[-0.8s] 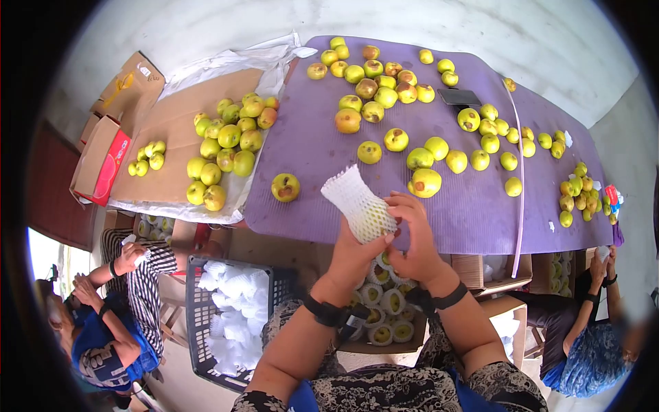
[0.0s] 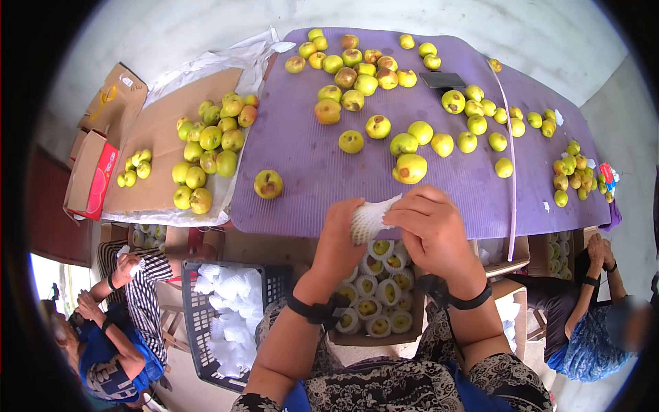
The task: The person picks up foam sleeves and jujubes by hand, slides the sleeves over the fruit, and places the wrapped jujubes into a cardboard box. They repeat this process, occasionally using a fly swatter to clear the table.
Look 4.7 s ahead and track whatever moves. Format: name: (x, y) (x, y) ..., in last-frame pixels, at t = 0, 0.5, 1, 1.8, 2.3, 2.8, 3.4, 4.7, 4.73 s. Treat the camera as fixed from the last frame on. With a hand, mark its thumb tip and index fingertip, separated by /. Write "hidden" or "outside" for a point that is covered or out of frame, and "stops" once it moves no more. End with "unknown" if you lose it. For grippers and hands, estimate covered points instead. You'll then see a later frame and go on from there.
jujube in white foam sleeve: (371, 219) (376, 227) (374, 233) (377, 248) (352, 265) hidden hidden hidden hidden
left hand: (365, 238)/(361, 202) (363, 238)/(367, 207) (382, 249)/(361, 199) (352, 260)/(337, 194) (282, 206)/(296, 189) (297, 215)/(297, 202) (250, 289)/(242, 284) (365, 234)/(362, 214) (363, 234)/(359, 213)
right hand: (405, 225)/(398, 220) (394, 241)/(385, 222) (379, 253)/(373, 216) (384, 269)/(371, 231) (362, 276)/(348, 254) (362, 266)/(348, 248) (342, 295)/(331, 295) (385, 219)/(377, 192) (382, 222)/(374, 195)

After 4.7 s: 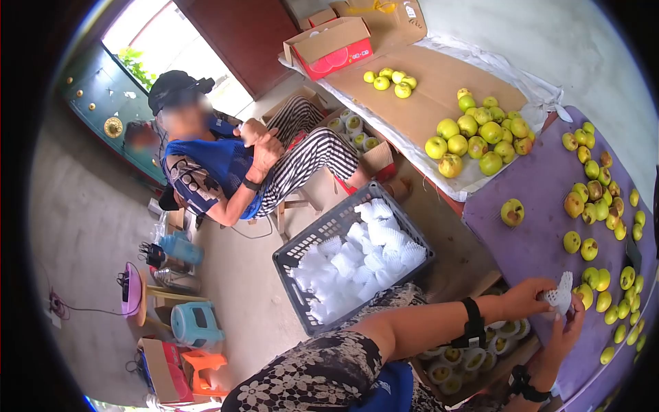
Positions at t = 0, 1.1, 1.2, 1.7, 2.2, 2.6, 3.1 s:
empty white foam net sleeve: (560, 295) (555, 303) (559, 292) (555, 283) (553, 318) (562, 330) (573, 325)
left hand: (548, 312)/(556, 297) (556, 294)/(562, 293) (555, 287)/(562, 282) (559, 294)/(564, 273) (538, 335)/(548, 328) (547, 342)/(550, 340) (535, 338)/(543, 334)
right hand: (560, 316)/(573, 295) (565, 314)/(570, 296) (564, 316)/(570, 298) (556, 320)/(568, 304) (556, 317)/(562, 299) (563, 330)/(561, 321) (586, 324)/(576, 325)

